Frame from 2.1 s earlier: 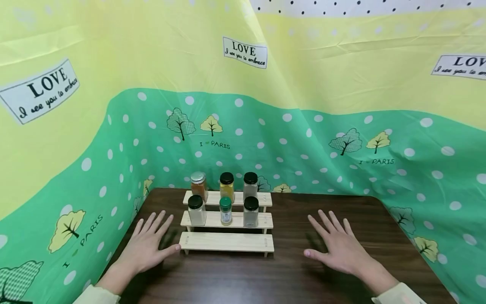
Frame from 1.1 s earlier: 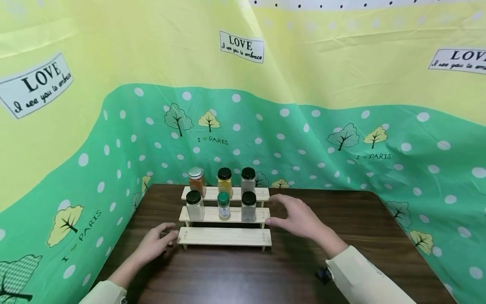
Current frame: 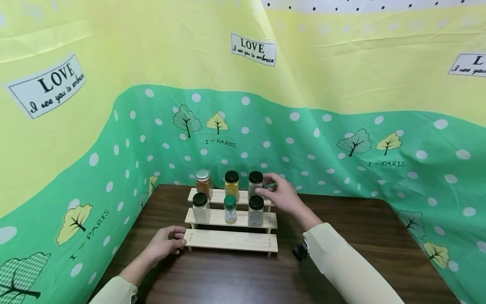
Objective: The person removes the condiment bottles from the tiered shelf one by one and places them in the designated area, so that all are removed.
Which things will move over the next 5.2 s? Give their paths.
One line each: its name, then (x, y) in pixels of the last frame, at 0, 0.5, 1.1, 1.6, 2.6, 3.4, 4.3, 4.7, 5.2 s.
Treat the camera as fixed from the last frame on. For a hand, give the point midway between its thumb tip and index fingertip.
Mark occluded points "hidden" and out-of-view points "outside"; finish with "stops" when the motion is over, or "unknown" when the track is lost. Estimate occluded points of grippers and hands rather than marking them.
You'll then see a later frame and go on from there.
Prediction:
black-lidded jar of gray powder: (255, 183) (255, 184) (269, 184) (290, 193) (294, 216) stops
right hand: (266, 183) (265, 183) (280, 181) (302, 189) (305, 213) (307, 216) (294, 199) (260, 182) (238, 178)

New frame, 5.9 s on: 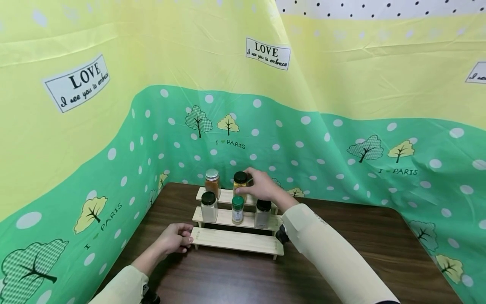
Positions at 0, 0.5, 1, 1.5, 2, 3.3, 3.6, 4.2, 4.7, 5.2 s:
black-lidded jar of yellow powder: (240, 184) (240, 184) (243, 183) (261, 180) (285, 183) (325, 214) (325, 222) (323, 227) stops
right hand: (245, 184) (246, 184) (249, 181) (267, 177) (294, 179) (335, 211) (334, 219) (332, 225) (331, 225) (330, 219)

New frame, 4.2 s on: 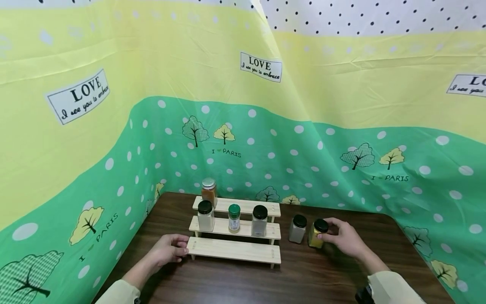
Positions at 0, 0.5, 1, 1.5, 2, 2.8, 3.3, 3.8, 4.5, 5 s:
right hand: (327, 231) (327, 231) (325, 225) (306, 204) (275, 190) (229, 187) (219, 188) stops

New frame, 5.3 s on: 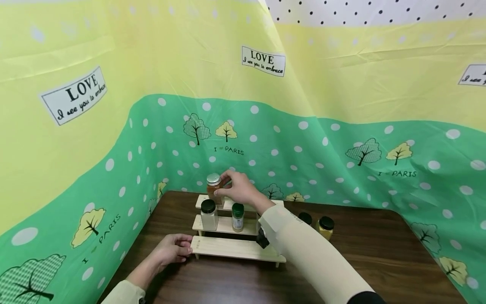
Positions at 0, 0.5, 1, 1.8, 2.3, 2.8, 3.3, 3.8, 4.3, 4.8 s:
silver-lidded jar of orange spice: (215, 188) (231, 184) (259, 183) (309, 185) (337, 196) (350, 216) (346, 229) (346, 234) stops
right hand: (224, 187) (241, 182) (270, 178) (323, 180) (350, 193) (365, 212) (360, 227) (360, 232) stops

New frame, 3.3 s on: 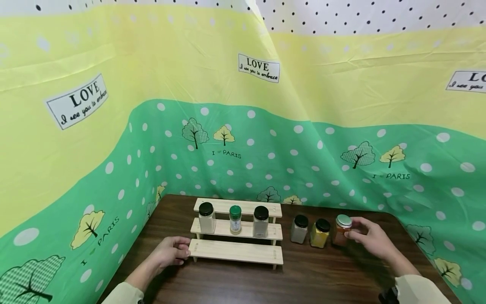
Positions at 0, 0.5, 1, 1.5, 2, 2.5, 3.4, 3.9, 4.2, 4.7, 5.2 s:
right hand: (355, 228) (355, 233) (358, 234) (359, 233) (358, 228) (358, 219) (296, 213) (276, 212) (272, 216) stops

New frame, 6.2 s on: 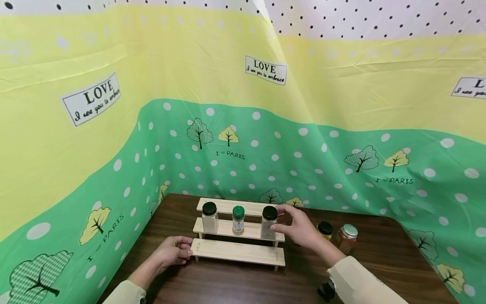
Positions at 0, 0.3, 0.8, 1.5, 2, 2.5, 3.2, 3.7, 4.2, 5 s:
black-lidded jar of beige powder: (269, 222) (278, 223) (296, 233) (304, 255) stops
right hand: (279, 221) (289, 221) (309, 230) (315, 252) (316, 253) (316, 253) (303, 232) (266, 223) (247, 220) (246, 221)

